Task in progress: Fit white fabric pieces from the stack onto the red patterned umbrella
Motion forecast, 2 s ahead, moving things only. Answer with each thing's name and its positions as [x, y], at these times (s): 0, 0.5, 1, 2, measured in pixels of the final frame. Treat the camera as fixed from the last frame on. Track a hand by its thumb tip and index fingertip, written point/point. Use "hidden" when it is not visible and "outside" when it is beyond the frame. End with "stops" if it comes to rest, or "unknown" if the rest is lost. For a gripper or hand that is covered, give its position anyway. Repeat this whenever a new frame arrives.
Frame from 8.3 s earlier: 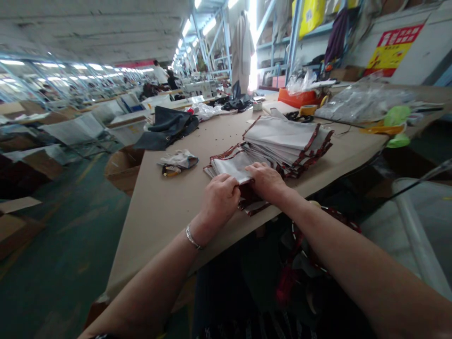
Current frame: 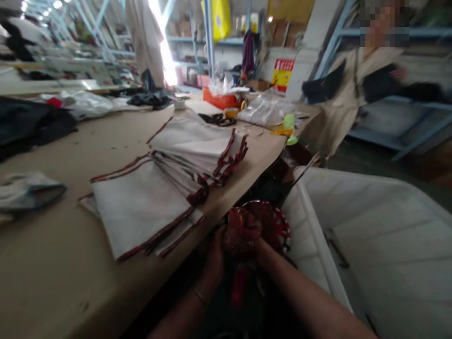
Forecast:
white-lined red patterned fabric piece: hidden [234, 229] [225, 237] [264, 252]
white-lined red patterned fabric piece: [140, 205] [140, 205] [140, 205] [137, 215]

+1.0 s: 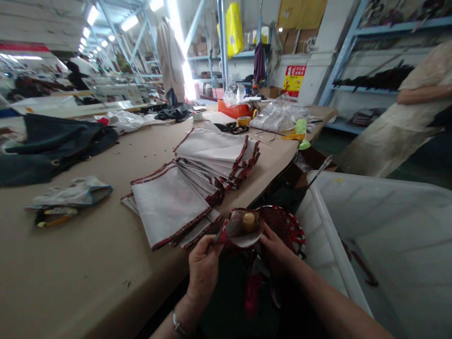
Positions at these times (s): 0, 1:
white-lined red patterned fabric piece: [242, 230] [278, 250]
left hand: [225, 239]/[223, 242] [163, 247]/[170, 240]

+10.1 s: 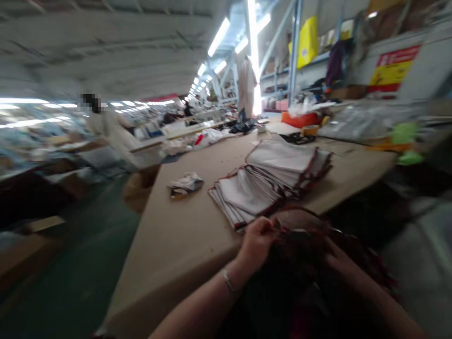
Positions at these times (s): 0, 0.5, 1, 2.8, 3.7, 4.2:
white-lined red patterned fabric piece: [300, 243] [388, 213] [354, 284] hidden hidden hidden
white-lined red patterned fabric piece: [247, 191] [247, 191] [255, 193] [246, 204] [237, 212] [237, 217]
left hand: [287, 238]/[278, 240] [250, 207]/[250, 206] [267, 213]/[265, 217] [244, 218]/[252, 222] [237, 253]/[230, 234] [219, 243]/[228, 237]

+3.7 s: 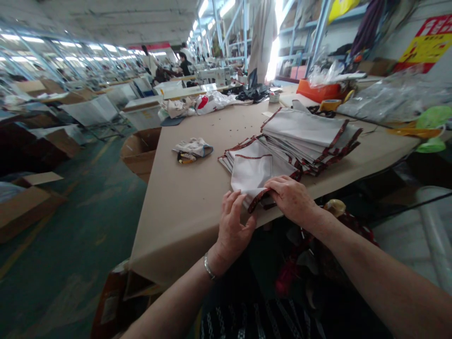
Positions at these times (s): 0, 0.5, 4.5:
white-lined red patterned fabric piece: [251, 177] [250, 181] [351, 242]
left hand: [251, 214]/[247, 196] [235, 203]/[244, 199] [269, 188]/[268, 192]
right hand: [268, 189]/[265, 192] [269, 202]/[265, 201] [367, 223]/[367, 218]

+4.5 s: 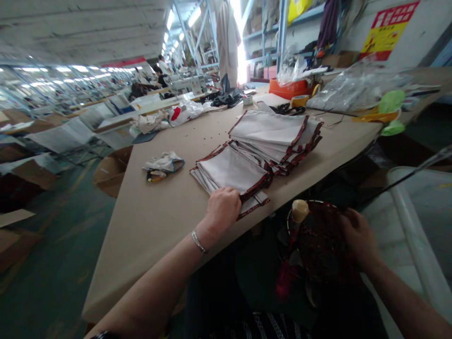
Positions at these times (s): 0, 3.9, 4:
white-lined red patterned fabric piece: [232, 171] [379, 161] [373, 201]
left hand: [238, 198]/[239, 202] [245, 175]/[246, 173] [246, 196]/[246, 193]
right hand: [341, 218]/[343, 212] [383, 171]/[367, 179] [374, 193]/[369, 203]

